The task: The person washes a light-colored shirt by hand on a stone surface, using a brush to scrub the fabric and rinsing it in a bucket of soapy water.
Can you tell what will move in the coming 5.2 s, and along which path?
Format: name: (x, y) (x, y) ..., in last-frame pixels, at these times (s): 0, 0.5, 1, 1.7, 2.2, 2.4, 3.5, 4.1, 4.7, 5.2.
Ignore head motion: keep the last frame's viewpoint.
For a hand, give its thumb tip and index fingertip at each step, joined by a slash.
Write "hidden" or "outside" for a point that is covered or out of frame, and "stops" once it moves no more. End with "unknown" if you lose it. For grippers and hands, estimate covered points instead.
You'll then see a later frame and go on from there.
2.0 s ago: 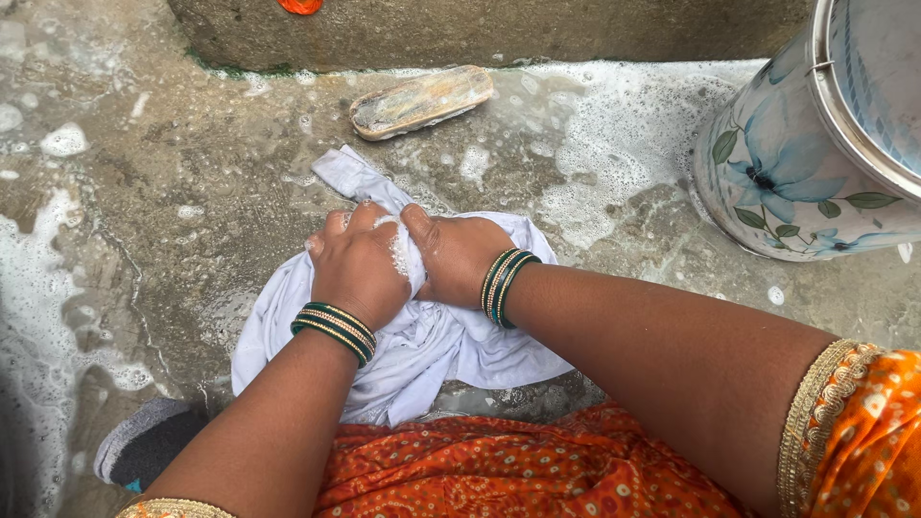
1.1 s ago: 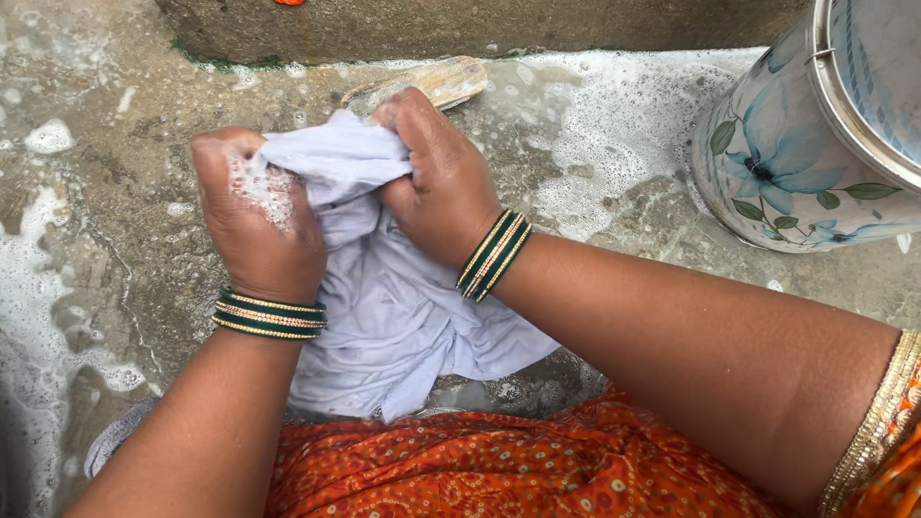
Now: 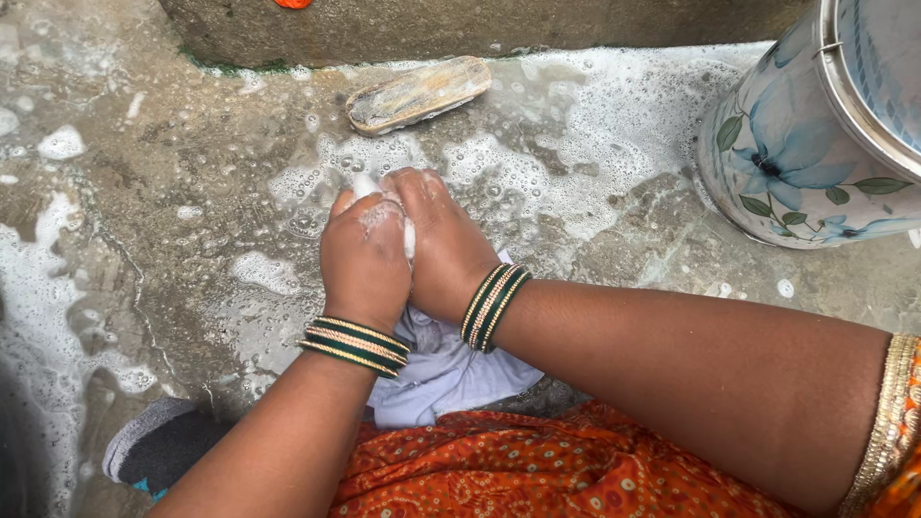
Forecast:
pale lavender shirt: (429, 338) (430, 353) (436, 329) (398, 209) (405, 226) (564, 372) outside (314, 217) (366, 174) (385, 188)
left hand: (394, 219)/(393, 203) (436, 236)/(421, 224) (404, 234)/(378, 247) (398, 354)/(393, 306) (333, 131)/(292, 80) (175, 121)/outside outside (126, 282)/(4, 243) (68, 218)/(51, 220) (356, 99)/(361, 92)
right hand: (385, 247)/(387, 186) (406, 311)/(396, 240) (428, 278)/(415, 254) (441, 325)/(419, 304) (496, 207)/(497, 147) (612, 280)/(625, 61) outside (433, 352)/(395, 280) (501, 291)/(437, 219) (487, 317)/(440, 196)

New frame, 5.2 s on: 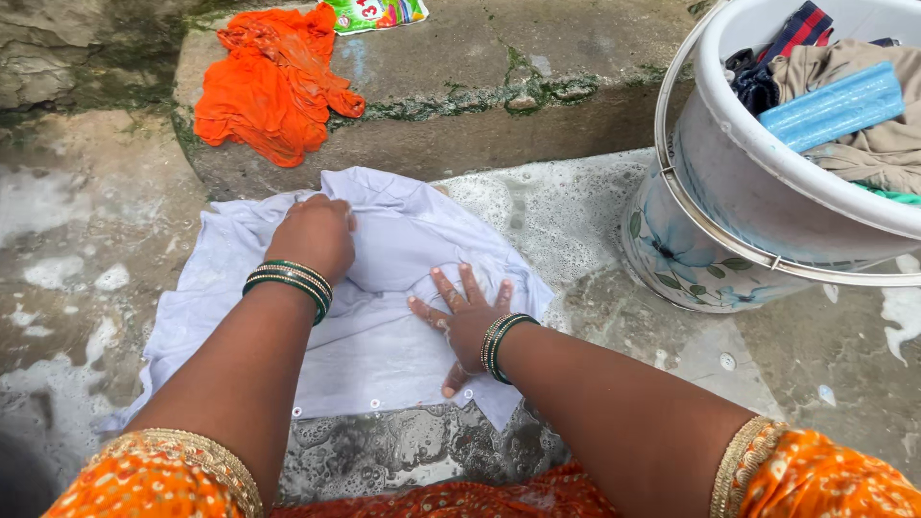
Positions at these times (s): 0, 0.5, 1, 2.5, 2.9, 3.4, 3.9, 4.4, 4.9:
pale lavender shirt: (367, 299) (345, 271) (364, 308) (321, 301) (316, 306) (321, 314) (338, 284) (344, 287) (389, 294)
scrub brush: hidden hidden (399, 145) (257, 331) (408, 356) (377, 330) (216, 311) hidden hidden
left hand: (342, 236)/(347, 229) (445, 224)/(447, 194) (386, 152)/(341, 116) (298, 346)/(266, 309) (413, 375)/(390, 324) (393, 346)/(357, 304) (265, 309)/(219, 277) (262, 317)/(246, 327) (354, 315)/(325, 296)
right hand: (454, 398)/(412, 299) (464, 413)/(418, 310) (459, 411)/(408, 299) (438, 420)/(422, 306) (449, 417)/(422, 299) (453, 407)/(432, 316) (485, 425)/(440, 378) (490, 418)/(444, 390) (435, 368)/(440, 328)

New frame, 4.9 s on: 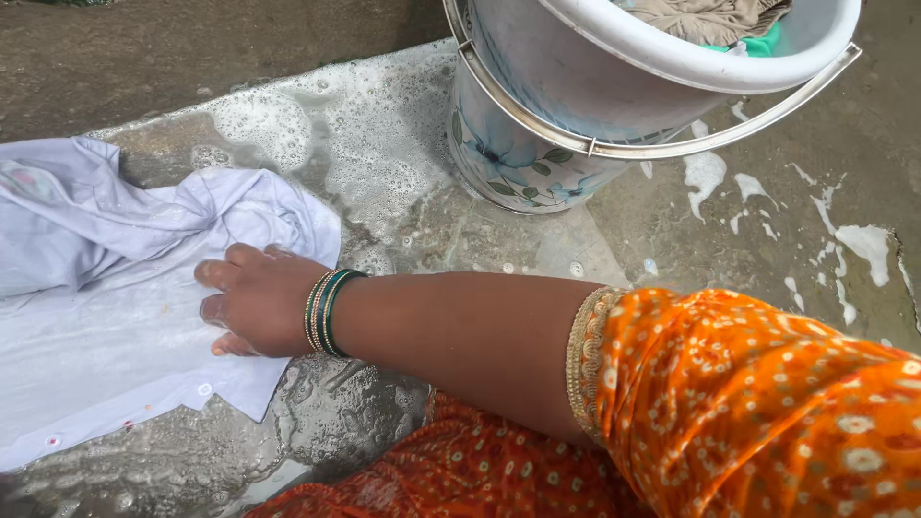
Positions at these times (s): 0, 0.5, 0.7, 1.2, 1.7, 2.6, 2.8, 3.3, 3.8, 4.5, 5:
pale lavender shirt: (129, 288) (5, 319) outside (15, 311) (37, 297) (41, 304) (16, 310) (72, 285) (36, 327) (54, 329) (2, 334)
scrub brush: hidden hidden (210, 306) outside (112, 353) (114, 315) outside outside outside outside outside
left hand: (85, 327)/(28, 310) outside (229, 328)/(184, 296) outside (155, 379)/(98, 331) (147, 341)/(95, 305) outside outside outside outside outside
right hand: (230, 366)/(234, 312) (261, 388)/(184, 264) (266, 389)/(189, 263) (181, 402)/(133, 384) (169, 388)/(137, 297) (188, 381)/(161, 300) (201, 388)/(168, 305) (160, 377)/(129, 343) (236, 403)/(188, 262) (246, 378)/(207, 270) (262, 335)/(266, 217)

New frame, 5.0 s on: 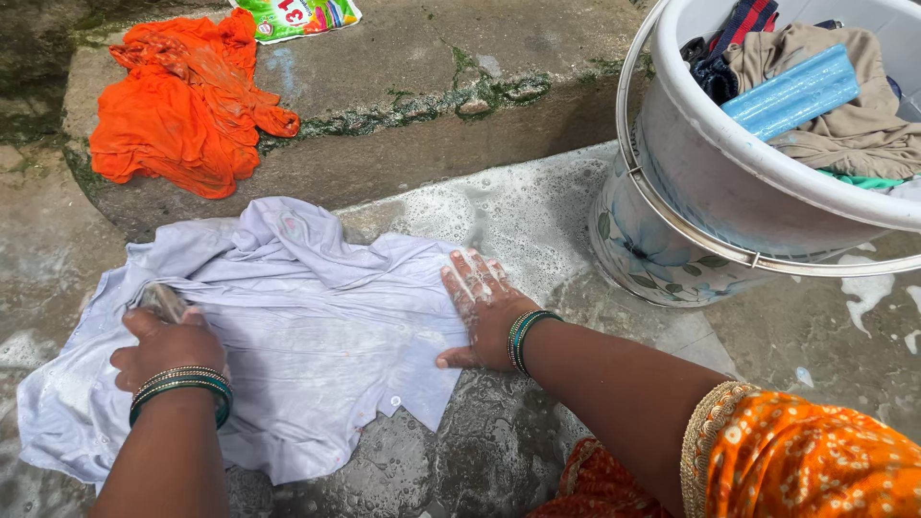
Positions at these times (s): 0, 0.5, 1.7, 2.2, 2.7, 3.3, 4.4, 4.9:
pale lavender shirt: (281, 338) (269, 335) (241, 321) (277, 330) (353, 295) (367, 289) (317, 321) (328, 333)
scrub brush: (164, 312) (113, 321) (307, 316) (90, 380) (324, 315) (339, 319) outside outside
left hand: (194, 311)/(133, 314) (147, 315)/(96, 316) (334, 346)/(305, 328) (137, 381)/(86, 380) (357, 338)/(305, 305) (362, 357)/(343, 317) outside (21, 315)/outside
right hand: (439, 364)/(447, 269) (433, 354)/(440, 269) (374, 411)/(357, 350) (378, 355)/(342, 336) (390, 380)/(378, 311) (384, 433)/(367, 339) (352, 332)/(351, 311) (385, 295)/(381, 259)

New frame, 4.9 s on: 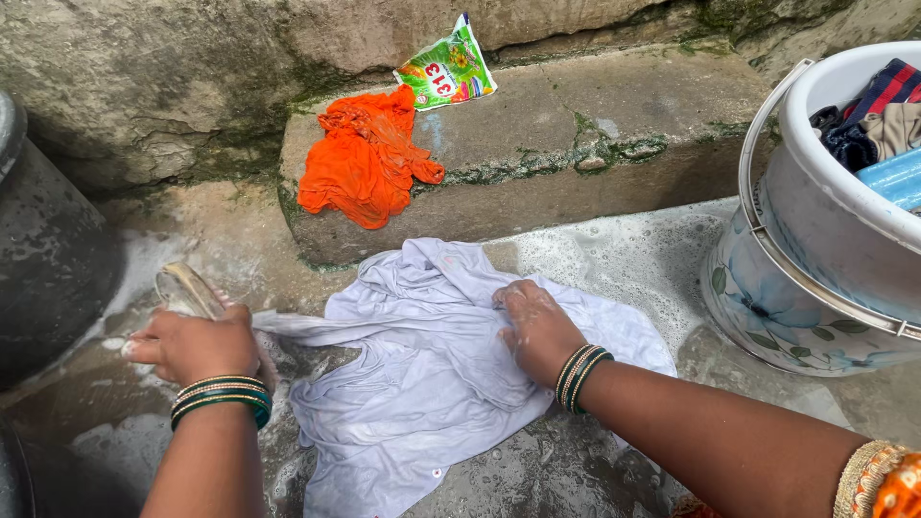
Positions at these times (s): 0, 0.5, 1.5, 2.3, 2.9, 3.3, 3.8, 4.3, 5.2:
pale lavender shirt: (446, 360) (454, 344) (479, 347) (499, 340) (490, 376) (489, 340) (485, 361) (483, 356) (488, 378)
scrub brush: (202, 307) (325, 314) (463, 400) (479, 378) (393, 341) (465, 368) (329, 308) (248, 341) (358, 358)
left hand: (241, 314)/(149, 324) (342, 317)/(313, 300) (482, 425)/(457, 377) (486, 417)/(470, 371) (411, 367)/(386, 345) (472, 398)/(449, 358) (350, 315)/(313, 311) (290, 352)/(263, 318) (381, 375)/(353, 344)
right hand: (497, 333)/(496, 301) (501, 473)/(464, 390) (536, 454)/(524, 432) (491, 493)/(470, 405) (486, 510)/(461, 414) (482, 495)/(463, 393) (499, 407)/(505, 381) (481, 432)/(473, 414) (523, 493)/(512, 365)

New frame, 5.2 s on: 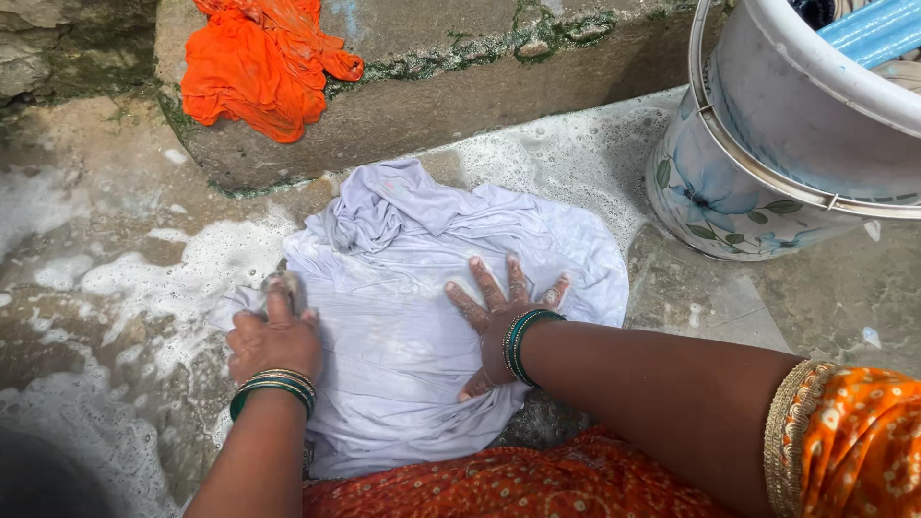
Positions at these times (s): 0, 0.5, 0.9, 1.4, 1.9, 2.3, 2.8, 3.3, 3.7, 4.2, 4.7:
scrub brush: (283, 299) (255, 317) (264, 332) (323, 342) (239, 338) (246, 337) (374, 341) (379, 332) (375, 329) (251, 317) (229, 356)
left hand: (311, 314)/(276, 284) (285, 326)/(252, 318) (293, 341)/(262, 332) (337, 340)/(299, 304) (278, 341)/(244, 323) (291, 338)/(252, 327) (393, 366)/(367, 335) (391, 358)/(373, 324) (392, 352)/(371, 318) (281, 328)/(254, 310) (253, 359)/(189, 329)
right hand: (467, 408)/(449, 287) (470, 401)/(455, 283) (468, 401)/(453, 283) (453, 374)/(446, 363) (472, 447)/(404, 360) (470, 449)/(405, 363) (463, 451)/(400, 363) (467, 440)/(408, 352) (465, 442)/(404, 355) (453, 437)/(388, 350) (398, 372)/(408, 367)

